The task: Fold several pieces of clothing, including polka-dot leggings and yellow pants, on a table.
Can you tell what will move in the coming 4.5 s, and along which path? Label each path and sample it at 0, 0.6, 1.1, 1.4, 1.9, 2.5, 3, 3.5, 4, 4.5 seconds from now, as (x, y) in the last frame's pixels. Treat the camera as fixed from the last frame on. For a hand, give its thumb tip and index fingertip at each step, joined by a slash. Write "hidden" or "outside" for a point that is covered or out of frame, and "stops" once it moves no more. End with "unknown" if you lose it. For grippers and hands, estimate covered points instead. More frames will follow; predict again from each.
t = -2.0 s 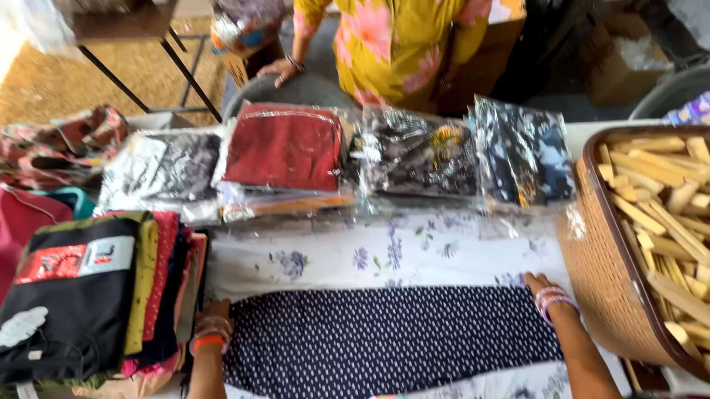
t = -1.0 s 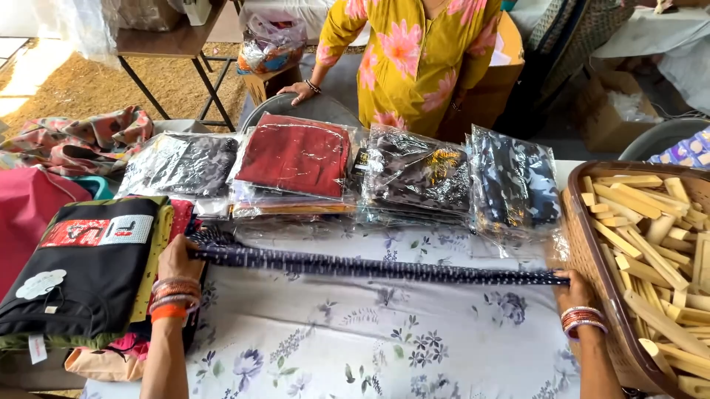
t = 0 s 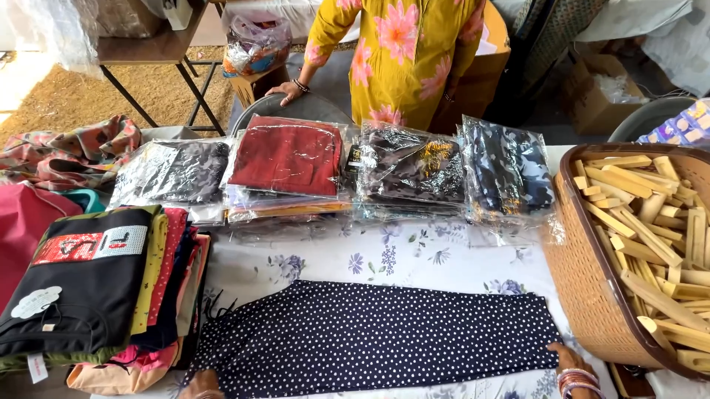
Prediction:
right hand: (563, 362)/(551, 346) (443, 339)/(445, 312) (504, 316)/(517, 296) (438, 270)/(465, 249) (391, 277)/(411, 239) (508, 329)/(522, 312) (431, 313)/(446, 287) (509, 313)/(522, 296) (506, 308)/(518, 290) (457, 337)/(466, 311)

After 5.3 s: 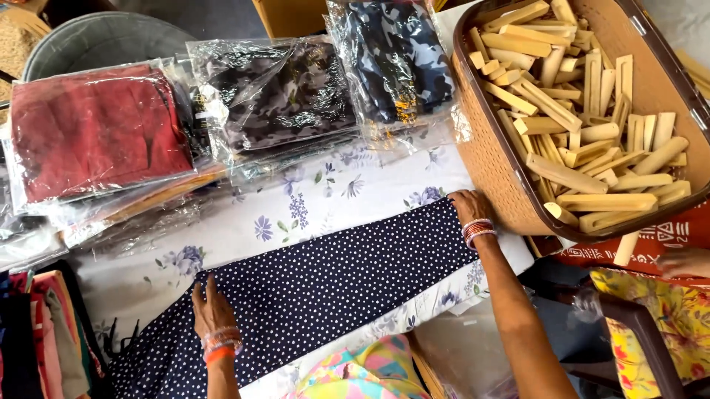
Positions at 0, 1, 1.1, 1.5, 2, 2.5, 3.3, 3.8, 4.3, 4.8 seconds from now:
navy polka-dot leggings: (313, 294) (308, 297) (308, 299) (302, 298) (299, 294) (327, 282) (312, 293) (273, 307) (253, 313) (321, 282)
left hand: (219, 294)/(209, 276) (217, 272)/(211, 270) (212, 275)/(203, 267) (174, 339)/(158, 335) unknown
right hand: (457, 201)/(450, 194) (450, 202)/(449, 191) (452, 206)/(451, 191) (472, 253)/(492, 238) (471, 242)/(489, 239) (477, 239)/(489, 240) (466, 230)/(471, 233) (280, 334)/(276, 310) (344, 280)/(337, 271) (468, 224)/(470, 220)

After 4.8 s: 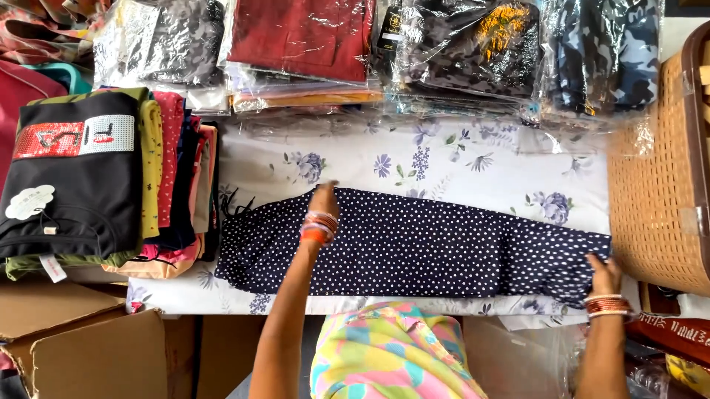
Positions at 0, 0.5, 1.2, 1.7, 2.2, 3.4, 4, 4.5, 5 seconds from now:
navy polka-dot leggings: (405, 245) (405, 246) (400, 248) (400, 244) (409, 242) (400, 242) (384, 238) (345, 236) (329, 239)
left hand: (332, 197)/(337, 181) (322, 194)/(325, 179) (327, 220)/(329, 210) (361, 230)/(352, 196) (336, 228)/(319, 197) (359, 230)/(349, 198) (382, 226)/(381, 219) (369, 230)/(359, 230) (308, 211)/(305, 211)
right hand: (586, 254)/(588, 251) (584, 249)/(590, 252) (576, 252)/(582, 252) (474, 221)/(498, 199) (347, 228)/(356, 196) (577, 258)/(604, 261) (516, 233)/(529, 231) (360, 293)/(357, 281) (395, 289)/(391, 281)

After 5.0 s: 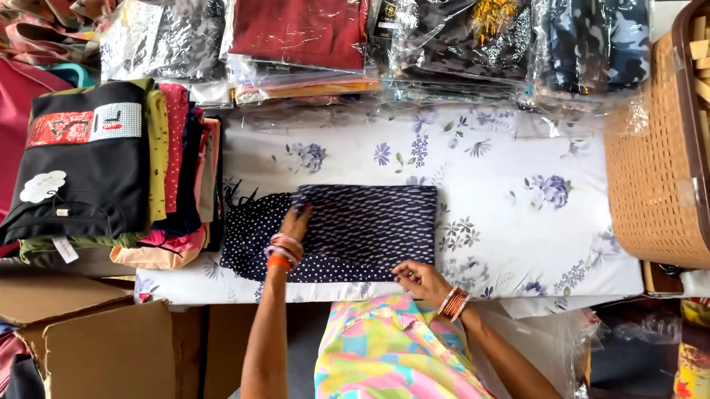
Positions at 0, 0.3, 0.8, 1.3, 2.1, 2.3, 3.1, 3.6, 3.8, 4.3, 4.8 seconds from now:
navy polka-dot leggings: (333, 234) (329, 237) (326, 235) (388, 229) (405, 228) (412, 225) stops
left hand: (311, 207)/(308, 207) (294, 215)/(275, 209) (286, 228)/(268, 203) (341, 237)/(339, 207) (367, 261)/(366, 238) (376, 250)/(369, 230) (373, 215)/(356, 194) (409, 237)/(398, 210) (399, 250)/(388, 223) (435, 238)/(424, 206) (398, 224)/(375, 199)
right hand: (398, 281)/(395, 273) (417, 254)/(419, 248) (416, 220)/(435, 213) (489, 205)/(498, 199) (510, 250)/(517, 231) (492, 242)/(503, 223) (485, 194)/(502, 169) (474, 230)/(494, 205) (496, 267)/(519, 245) (461, 219)/(470, 191) (491, 197)/(519, 178)

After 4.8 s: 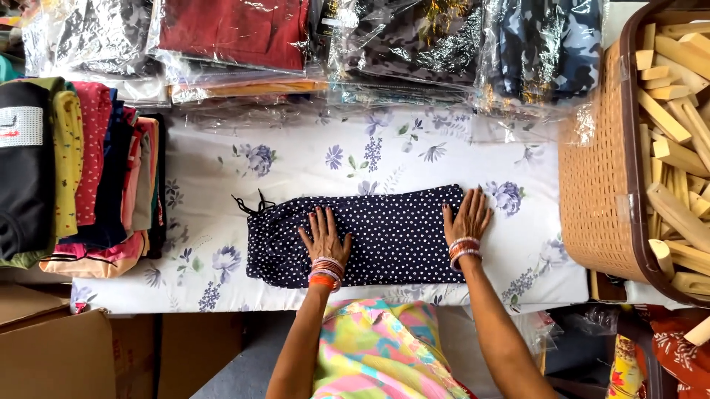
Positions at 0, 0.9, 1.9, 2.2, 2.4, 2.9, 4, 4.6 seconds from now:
navy polka-dot leggings: (357, 239) (349, 244) (282, 249) (270, 245) (270, 245) (297, 235) (316, 236) (316, 236)
left hand: (351, 233)/(327, 208) (359, 239)/(376, 235) (251, 295)/(253, 287) (266, 258)/(259, 242) (312, 223)/(310, 204) (348, 189)/(345, 185) (276, 230)/(258, 226) (270, 237)/(261, 238)
right hand: (444, 205)/(472, 187) (431, 228)/(437, 213) (251, 272)/(255, 235) (286, 261)/(274, 243) (316, 274)/(319, 245) (349, 283)/(349, 270) (329, 242)/(341, 208) (324, 262)/(328, 229)

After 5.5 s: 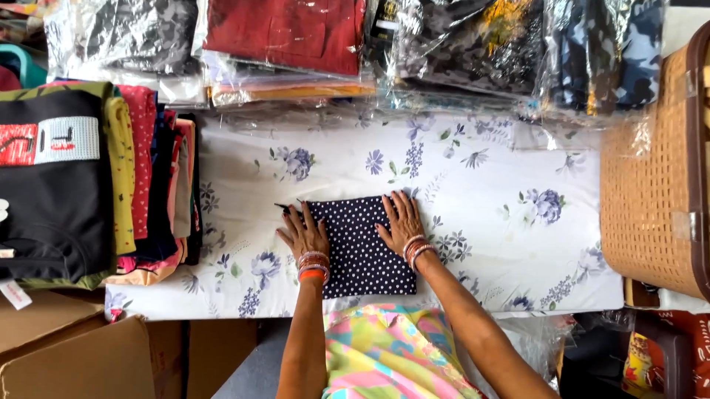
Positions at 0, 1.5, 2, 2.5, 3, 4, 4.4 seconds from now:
navy polka-dot leggings: (357, 246) (366, 248) (379, 271) (378, 256) (36, 231) outside outside
left hand: (320, 220)/(301, 202) (323, 244)/(306, 242) (327, 268)/(329, 260) (330, 272)/(307, 241) (103, 277)/(28, 247) (136, 287)/(133, 267) (86, 325)/(76, 308)
right hand: (378, 226)/(384, 195) (395, 261)/(406, 231) (415, 270)/(420, 228) (417, 241)/(412, 194) (163, 147)/(75, 85) (44, 124)/(9, 90) (134, 126)/(121, 94)

